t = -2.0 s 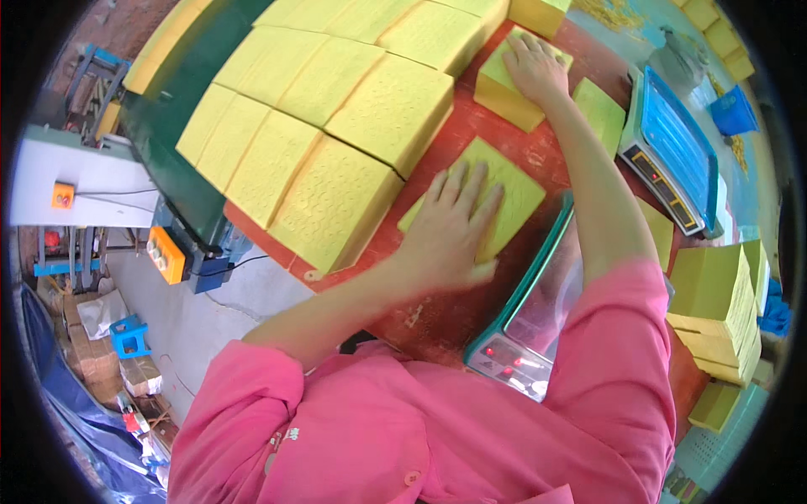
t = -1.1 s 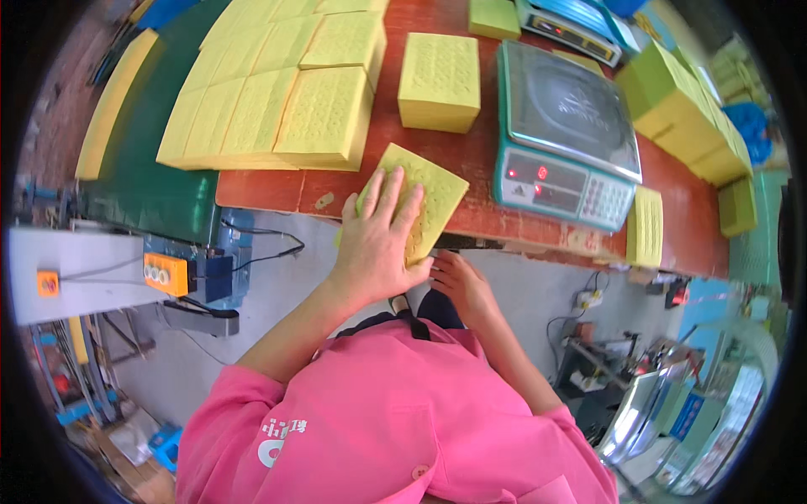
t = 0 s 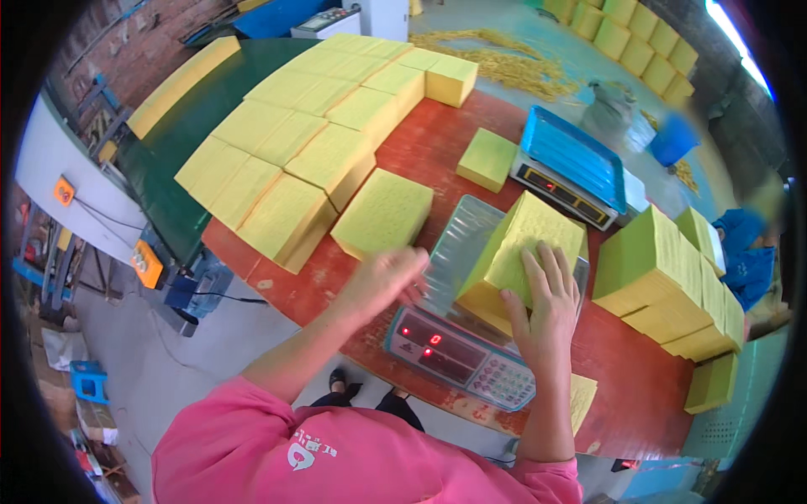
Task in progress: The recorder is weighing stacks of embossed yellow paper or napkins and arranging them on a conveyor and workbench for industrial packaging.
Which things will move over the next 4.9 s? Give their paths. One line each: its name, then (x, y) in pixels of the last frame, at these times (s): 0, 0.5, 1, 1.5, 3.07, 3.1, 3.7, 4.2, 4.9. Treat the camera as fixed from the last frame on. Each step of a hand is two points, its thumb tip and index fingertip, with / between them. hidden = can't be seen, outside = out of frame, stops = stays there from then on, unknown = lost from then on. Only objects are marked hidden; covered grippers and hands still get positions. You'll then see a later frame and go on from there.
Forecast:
stack of embossed yellow paper: (523, 262) (522, 269) (522, 269) (522, 269) (504, 299) (503, 296) (519, 272) stops
stack of embossed yellow paper: (382, 214) (348, 282) (307, 321) (296, 348) (558, 238) (558, 231) (558, 220) stops
left hand: (428, 257)/(425, 261) (351, 312)/(372, 257) (266, 327)/(293, 323) (276, 349)/(284, 313) (512, 189)/(520, 193) (516, 196)/(525, 198) (371, 245)/(402, 242) (308, 325)/(336, 331) (387, 188)/(418, 209)
right hand: (512, 290)/(533, 254) (367, 267)/(376, 225) (342, 323)/(350, 306) (324, 377)/(342, 358) (587, 270)/(570, 249) (582, 269)/(566, 250) (595, 356)/(576, 325) (507, 443)/(488, 416) (543, 393)/(528, 366)

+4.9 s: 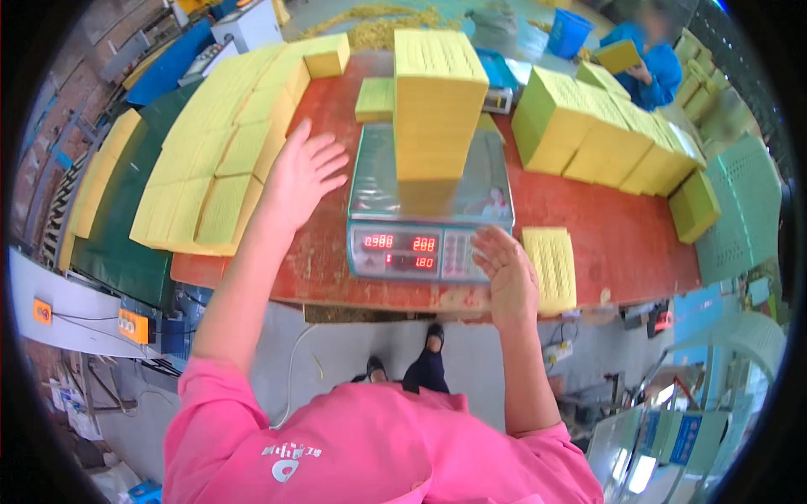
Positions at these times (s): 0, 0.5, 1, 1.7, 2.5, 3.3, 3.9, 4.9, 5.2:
stack of embossed yellow paper: (432, 151) (417, 167) (494, 219) (630, 255) (676, 225) stops
stack of embossed yellow paper: (439, 82) (423, 96) (512, 151) (650, 213) (693, 196) stops
stack of embossed yellow paper: (325, 55) (325, 55) (325, 55) (325, 55) (325, 55) (325, 55) (325, 55) (354, 64) (349, 87)
left hand: (301, 125)/(335, 139) (400, 62)/(411, 84) (493, 103)/(495, 126) (647, 184)/(639, 196) (699, 195)/(678, 188) (398, 164)/(381, 154) (247, 190)/(232, 170) (276, 173)/(268, 155) (276, 171)/(267, 152)
right hand: (514, 247)/(489, 231) (461, 145)/(454, 133) (528, 226)/(522, 219) (645, 249)/(641, 242) (663, 243)/(673, 237) (630, 211)/(634, 191) (391, 157)/(379, 139) (339, 40)/(350, 40) (336, 63)/(349, 60)

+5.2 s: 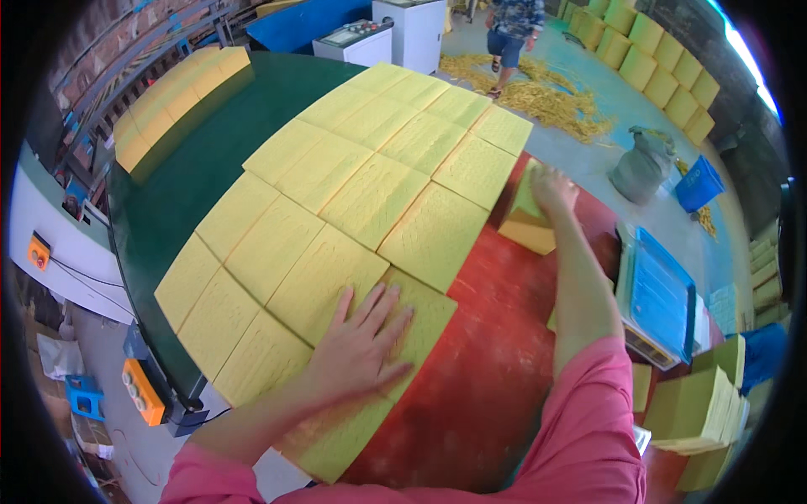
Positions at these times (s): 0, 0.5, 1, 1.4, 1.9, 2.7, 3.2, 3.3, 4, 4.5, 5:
stack of embossed yellow paper: (532, 210) (470, 373) (421, 503) (401, 482) (569, 499) (609, 472) stops
stack of embossed yellow paper: (219, 323) (219, 323) (219, 323) (219, 323) (219, 323) (219, 323) (219, 323) (219, 323) (225, 316) (219, 333) (245, 328)
left hand: (412, 365)/(406, 311) (435, 377)/(431, 319) outside/(424, 486) (388, 496)/(394, 467) outside/(534, 480) outside/(502, 500) (384, 419)/(339, 369) (388, 420)/(344, 370) (251, 316)/(245, 284) (279, 358)/(280, 328) (259, 308)/(268, 279)
right hand: (536, 168)/(548, 169) (471, 342)/(498, 323) outside outside outside (588, 499)/(621, 480) (600, 495)/(626, 477) outside/(620, 500) outside/(364, 503) (391, 491)/(390, 482) (410, 487)/(406, 484)

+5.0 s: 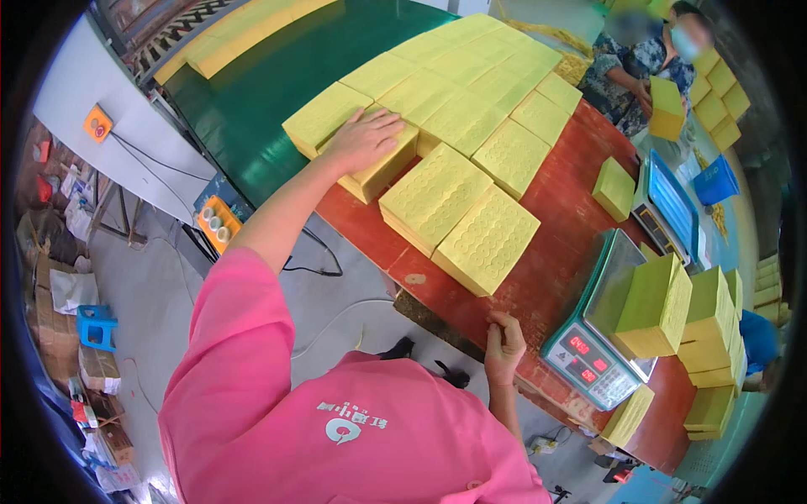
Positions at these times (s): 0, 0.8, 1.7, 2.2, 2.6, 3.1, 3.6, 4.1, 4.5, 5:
stack of embossed yellow paper: (654, 306) (654, 306) (654, 306) (654, 306) (654, 306) (654, 306) (654, 306) (654, 306) (654, 306) (644, 320)
stack of embossed yellow paper: (375, 156) (338, 204) (348, 256) (363, 318) (468, 384) (643, 360) (704, 299) (703, 302) (702, 299) (695, 283)
left hand: (393, 140)/(400, 123) (340, 188)/(340, 158) (322, 271)/(334, 264) (335, 346)/(325, 315) (477, 383)/(524, 317) (601, 361)/(600, 322) (716, 280)/(694, 268) (716, 294)/(687, 266) (711, 279)/(680, 263) (670, 256)/(664, 257)
right hand: (494, 325)/(493, 318) (438, 339)/(434, 332) (403, 292)/(381, 285) (407, 316)/(377, 309) (489, 349)/(458, 352) (647, 410)/(627, 380) (697, 319)/(691, 303) (689, 320)/(684, 305) (686, 324)/(681, 307) (699, 305)/(681, 281)

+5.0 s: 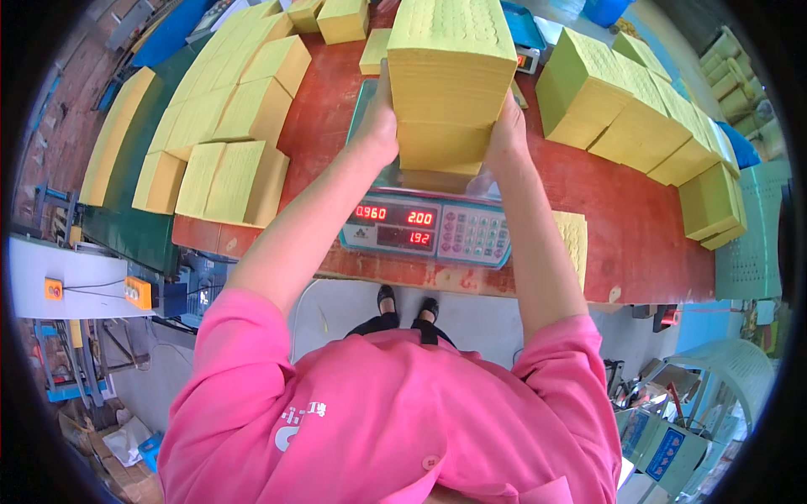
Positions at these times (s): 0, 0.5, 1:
stack of embossed yellow paper: (451, 53) (455, 77) (455, 77)
left hand: (388, 60)/(422, 67) (221, 217)/(254, 202) (242, 227)/(277, 217)
right hand: (504, 71)/(477, 70) (581, 249)/(561, 229) (539, 256)/(520, 242)

